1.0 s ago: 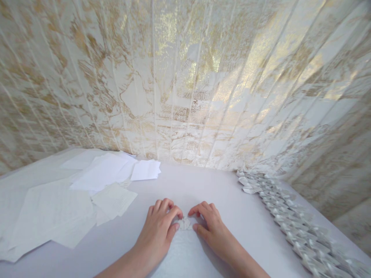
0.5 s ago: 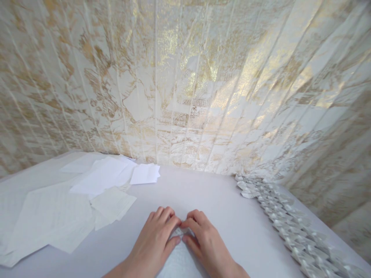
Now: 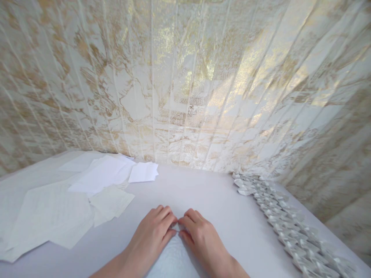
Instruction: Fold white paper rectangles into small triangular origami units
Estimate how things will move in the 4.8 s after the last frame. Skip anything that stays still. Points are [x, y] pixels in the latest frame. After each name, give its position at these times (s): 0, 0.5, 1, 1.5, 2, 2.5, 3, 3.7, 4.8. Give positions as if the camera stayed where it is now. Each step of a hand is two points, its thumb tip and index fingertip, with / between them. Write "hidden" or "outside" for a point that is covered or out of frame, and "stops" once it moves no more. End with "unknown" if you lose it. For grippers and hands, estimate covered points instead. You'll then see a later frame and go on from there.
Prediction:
small folded white origami piece: [177, 227] [178, 217] [180, 220] [179, 219] [181, 229] [186, 229] [183, 221] [183, 227] [184, 220]
left hand: [173, 229]/[176, 230] [177, 223]/[180, 213] [176, 217]/[179, 210] [184, 223]/[179, 226] [186, 229]/[172, 238] [182, 240]/[180, 230] [178, 226]/[181, 220] [181, 221]/[178, 230] [183, 221]/[184, 231]
right hand: [184, 233]/[179, 230] [185, 223]/[176, 223] [188, 217]/[180, 216] [188, 220]/[182, 216] [184, 221]/[183, 229] [186, 216]/[190, 226] [189, 219]/[184, 218] [185, 224]/[185, 220] [186, 230]/[185, 229]

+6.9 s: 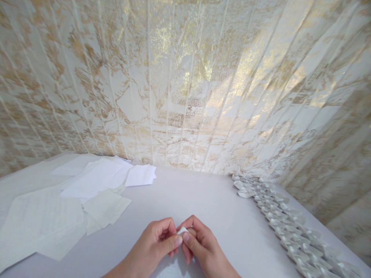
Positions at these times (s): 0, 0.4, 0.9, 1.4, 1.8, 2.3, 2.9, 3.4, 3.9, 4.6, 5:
small folded white origami piece: [182, 232] [182, 227] [179, 229] [178, 231] [177, 239] [179, 226] [183, 224] [185, 223] [182, 229] [182, 223] [181, 229]
left hand: [186, 234]/[173, 245] [183, 229]/[176, 240] [178, 231]/[172, 240] [175, 235]/[178, 227] [176, 230]/[175, 237] [174, 218]/[177, 223] [175, 217]/[175, 224] [173, 219]/[174, 224] [181, 228]/[177, 247] [174, 219]/[174, 224] [169, 228]/[175, 227]
right hand: [184, 230]/[181, 237] [187, 226]/[180, 223] [185, 229]/[182, 230] [188, 235]/[183, 231] [184, 234]/[181, 237] [182, 226]/[187, 236] [191, 216]/[193, 226] [184, 229]/[185, 221] [181, 228]/[186, 238] [186, 227]/[180, 221] [193, 231]/[183, 220]

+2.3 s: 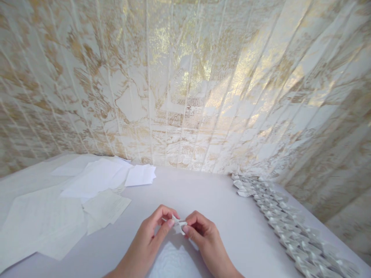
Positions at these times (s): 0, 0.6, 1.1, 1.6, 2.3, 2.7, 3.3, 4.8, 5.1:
small folded white origami piece: [179, 225] [183, 223] [185, 222] [182, 227] [181, 222] [180, 228] [178, 233] [246, 196] [245, 199]
left hand: [174, 217]/[177, 223] [175, 216]/[175, 223] [173, 218]/[173, 223] [181, 227]/[177, 246] [174, 218]/[174, 223] [169, 228]/[174, 226] [162, 227]/[171, 223] [174, 223]/[175, 223] [173, 224]/[175, 225]
right hand: [182, 225]/[187, 235] [191, 215]/[193, 225] [184, 228]/[185, 221] [181, 227]/[185, 237] [186, 226]/[180, 220] [193, 230]/[182, 219] [194, 238]/[184, 232] [253, 197]/[247, 198] [252, 199]/[247, 199]

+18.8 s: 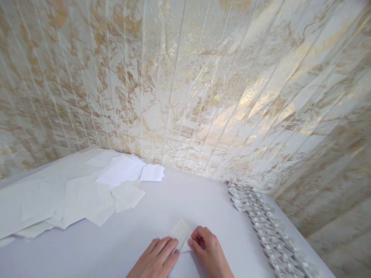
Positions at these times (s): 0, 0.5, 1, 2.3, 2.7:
left hand: [169, 270]/[179, 257] [169, 271]/[182, 254] [173, 264]/[184, 251] stops

